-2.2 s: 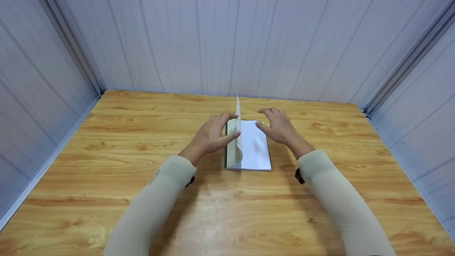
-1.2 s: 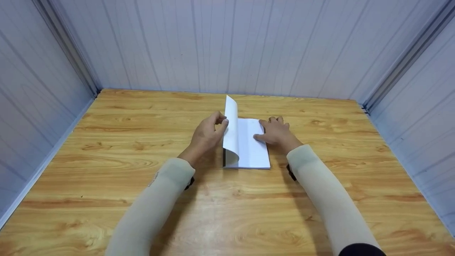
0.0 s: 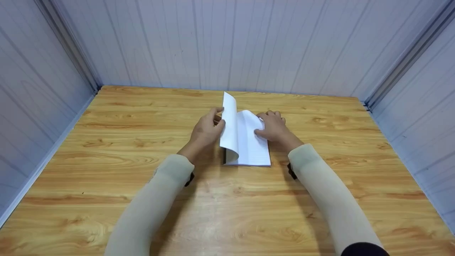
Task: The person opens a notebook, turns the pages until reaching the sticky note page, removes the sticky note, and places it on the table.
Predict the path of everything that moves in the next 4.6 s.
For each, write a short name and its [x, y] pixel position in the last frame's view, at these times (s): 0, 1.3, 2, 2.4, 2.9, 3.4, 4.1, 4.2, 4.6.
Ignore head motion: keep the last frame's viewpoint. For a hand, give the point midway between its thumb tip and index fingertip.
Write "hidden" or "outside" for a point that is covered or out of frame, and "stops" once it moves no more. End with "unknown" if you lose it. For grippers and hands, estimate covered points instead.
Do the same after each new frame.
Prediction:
right hand: [254, 122] [236, 116] [232, 119] [244, 122] [256, 124] [255, 125] [254, 122] [256, 121] [258, 118]

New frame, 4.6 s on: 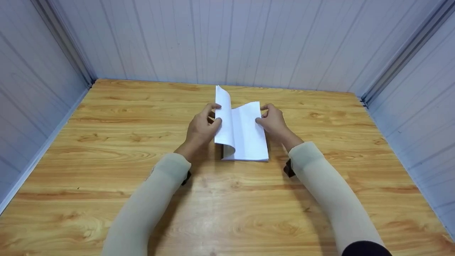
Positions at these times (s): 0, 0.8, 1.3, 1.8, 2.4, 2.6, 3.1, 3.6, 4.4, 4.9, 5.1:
right hand: [256, 113] [236, 118] [229, 119] [237, 119] [253, 121] [253, 122] [252, 122] [252, 122] stops

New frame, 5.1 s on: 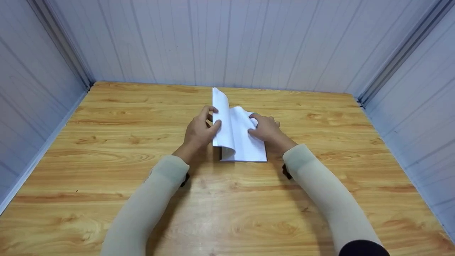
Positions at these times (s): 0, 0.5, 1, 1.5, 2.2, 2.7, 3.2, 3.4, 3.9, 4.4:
right hand: [247, 123] [252, 124] [249, 117] [235, 117] [224, 119] [243, 116] [251, 119] stops

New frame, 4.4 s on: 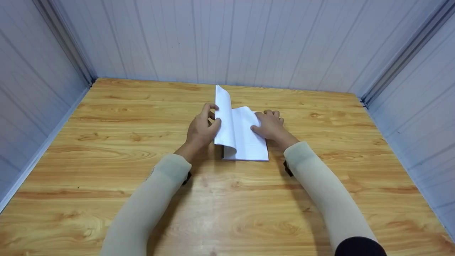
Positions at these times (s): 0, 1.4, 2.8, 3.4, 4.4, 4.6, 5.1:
right hand: [251, 118] [236, 111] [244, 114] [251, 121] [248, 121] [247, 117] [247, 107]

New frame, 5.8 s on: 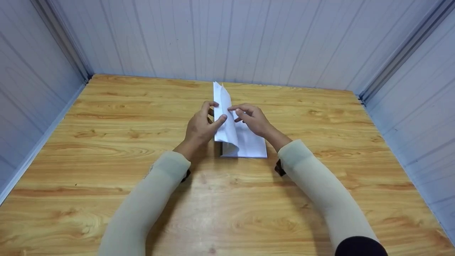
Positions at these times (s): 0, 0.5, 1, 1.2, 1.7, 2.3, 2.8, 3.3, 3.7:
notebook with white pages: [237, 130] [237, 130] [238, 129] [237, 129] [238, 129] [238, 129] [234, 127] [229, 128] [227, 127]
left hand: [220, 109] [219, 111] [219, 111] [218, 111] [218, 111] [218, 111] [212, 106] [202, 102] [195, 105]
right hand: [231, 109] [235, 109] [252, 115] [252, 115] [251, 118] [250, 119] [248, 117] [253, 108] [243, 104]

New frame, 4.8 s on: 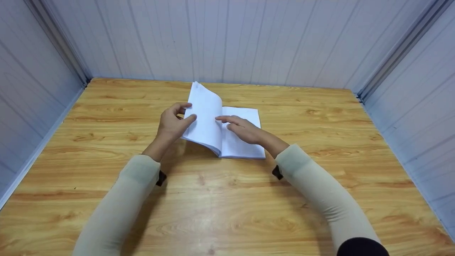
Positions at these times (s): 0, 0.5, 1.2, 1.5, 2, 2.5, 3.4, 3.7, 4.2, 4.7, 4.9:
right hand: [220, 120] [242, 119] [249, 118] [249, 118] [247, 120] [245, 116] [238, 109] [232, 118] [220, 122] [212, 121] [210, 124]

